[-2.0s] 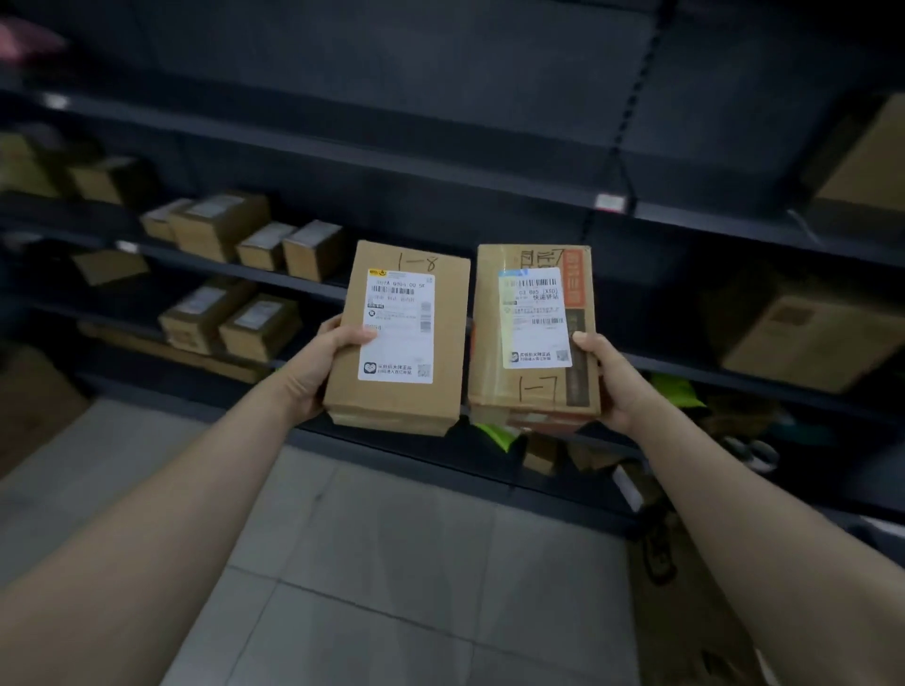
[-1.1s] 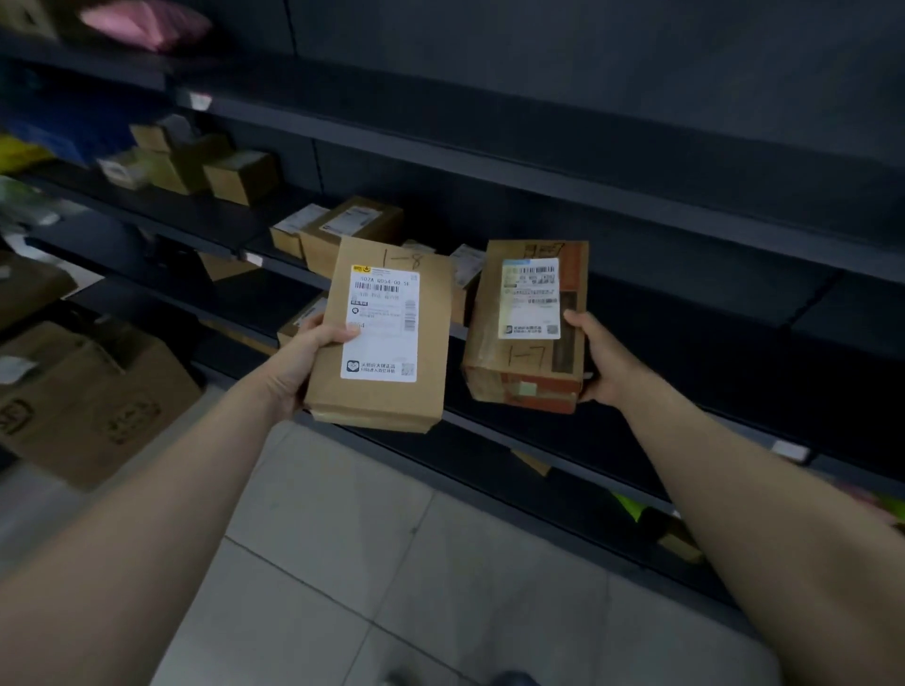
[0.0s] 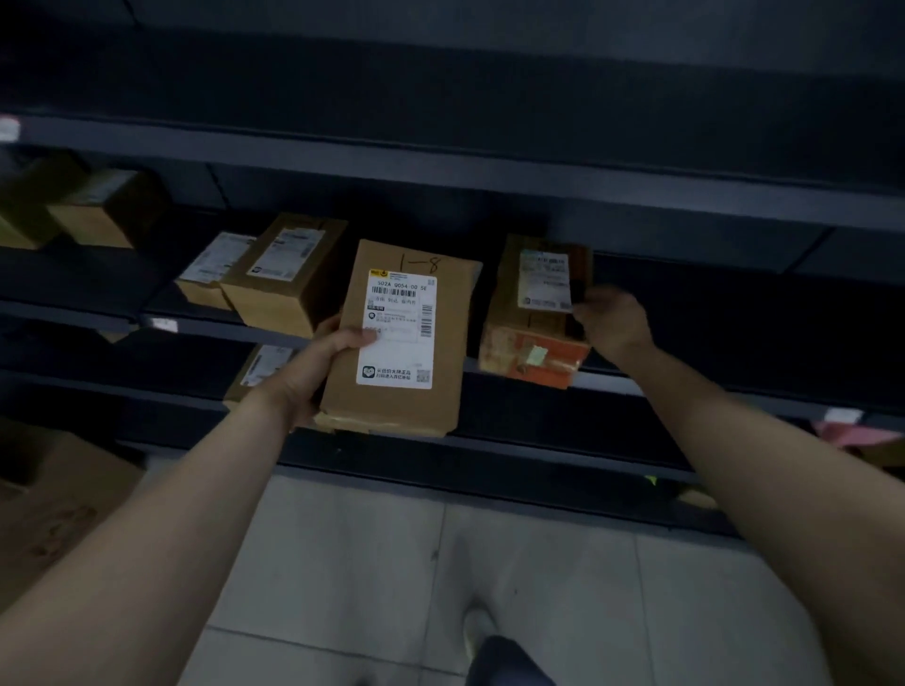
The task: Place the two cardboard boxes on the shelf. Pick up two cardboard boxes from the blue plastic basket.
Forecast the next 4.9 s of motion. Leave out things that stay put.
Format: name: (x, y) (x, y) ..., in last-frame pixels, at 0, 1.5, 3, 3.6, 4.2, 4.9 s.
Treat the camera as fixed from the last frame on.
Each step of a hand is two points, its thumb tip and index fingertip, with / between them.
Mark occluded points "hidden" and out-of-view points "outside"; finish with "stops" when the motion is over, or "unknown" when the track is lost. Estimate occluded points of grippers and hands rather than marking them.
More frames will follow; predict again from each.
cardboard box marked 1-8 with yellow-corner label: (400, 337) (424, 413) hidden hidden hidden hidden
orange-sided cardboard box marked 1-7: (537, 310) (545, 327) stops
left hand: (377, 337)/(372, 314) (419, 406)/(417, 412) unknown
right hand: (576, 306)/(580, 299) (521, 457)/(520, 425) unknown

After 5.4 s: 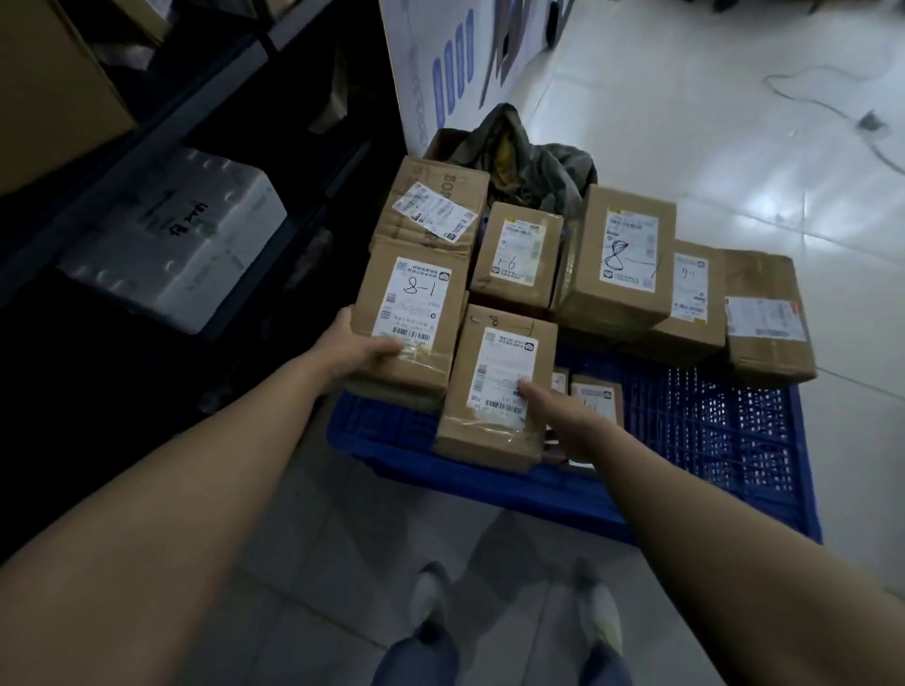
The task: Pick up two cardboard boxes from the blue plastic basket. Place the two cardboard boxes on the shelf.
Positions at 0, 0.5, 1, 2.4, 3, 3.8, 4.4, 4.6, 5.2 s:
cardboard box with 8-1 written on its label: (407, 320) (396, 320) (271, 180) hidden hidden hidden hidden hidden hidden
taped cardboard box with white label: (498, 386) (501, 380) (494, 236) hidden hidden hidden hidden hidden hidden
left hand: (405, 345)/(364, 312) (385, 338)/(369, 316) (192, 193)/(216, 193) unknown
right hand: (516, 383)/(516, 404) (517, 377)/(537, 376) (533, 222)/(535, 208) unknown

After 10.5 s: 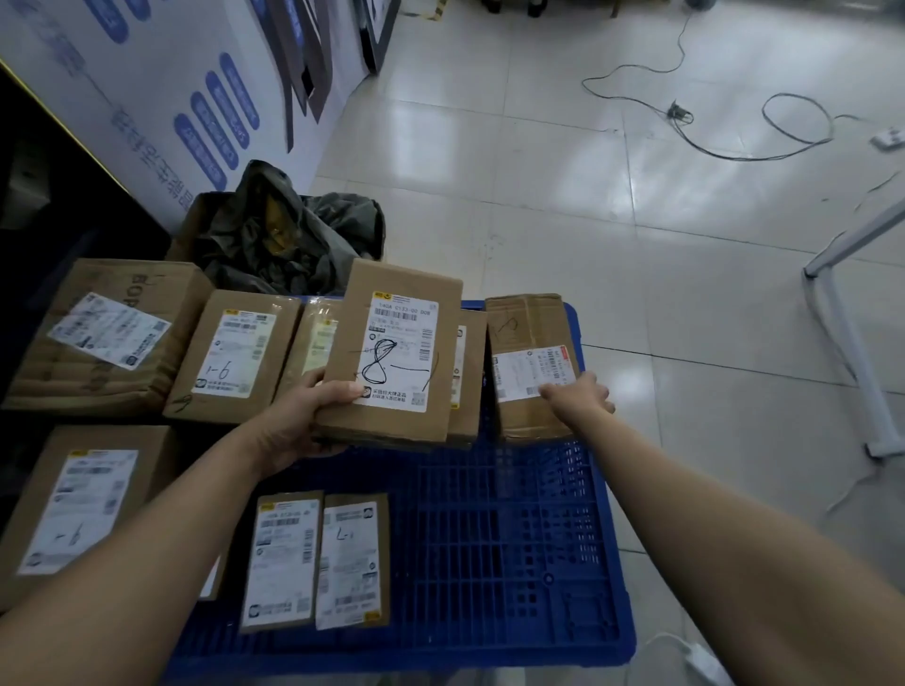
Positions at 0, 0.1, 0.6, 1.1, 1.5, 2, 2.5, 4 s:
cardboard box with large handwritten 8: (394, 352) (403, 344) (427, 341) (426, 341) (414, 286) hidden hidden hidden
worn taped box with red-corner label: (533, 368) (533, 367) (531, 368) (519, 360) (551, 271) outside hidden hidden
left hand: (364, 394)/(361, 376) (381, 388)/(373, 369) (420, 380)/(405, 371) (418, 378)/(407, 369) (390, 338)/(394, 333) unknown
right hand: (541, 388)/(578, 382) (543, 391)/(571, 388) (540, 386)/(545, 379) (535, 376)/(553, 351) (583, 294)/(606, 256) outside unknown

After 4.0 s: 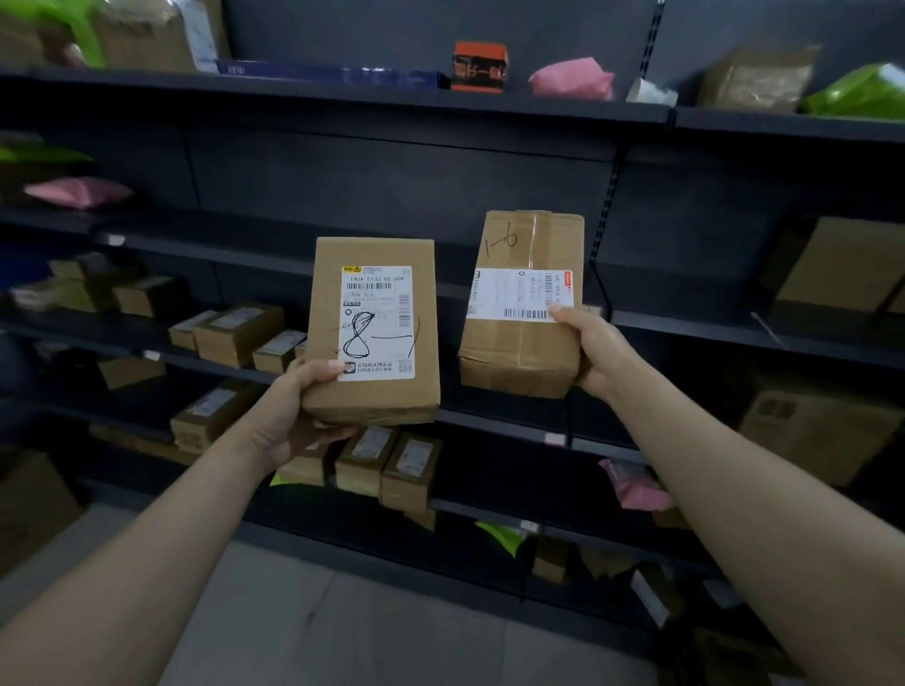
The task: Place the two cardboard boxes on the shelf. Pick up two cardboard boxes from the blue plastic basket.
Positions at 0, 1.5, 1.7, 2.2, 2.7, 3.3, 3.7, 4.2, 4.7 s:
cardboard box with large handwritten 8: (373, 330) (441, 228) (429, 250) (391, 370) (424, 455) (471, 473) (476, 470) (467, 440) hidden
worn taped box with red-corner label: (523, 303) (534, 261) (533, 274) stops
left hand: (346, 369)/(349, 362) (420, 252)/(421, 256) (406, 277)/(413, 278) (367, 387)/(378, 391) (409, 461)/(411, 470) (465, 474)/(456, 482) (466, 475)/(458, 480) (516, 414)/(519, 414) (672, 381)/(687, 373)
right hand: (546, 312)/(544, 308) (560, 238)/(564, 239) (521, 236)/(528, 225) (449, 337)/(457, 320) (486, 415)/(492, 395) (521, 448)/(523, 432) (527, 442)/(529, 430) (542, 388)/(550, 372) (744, 467)/(781, 430)

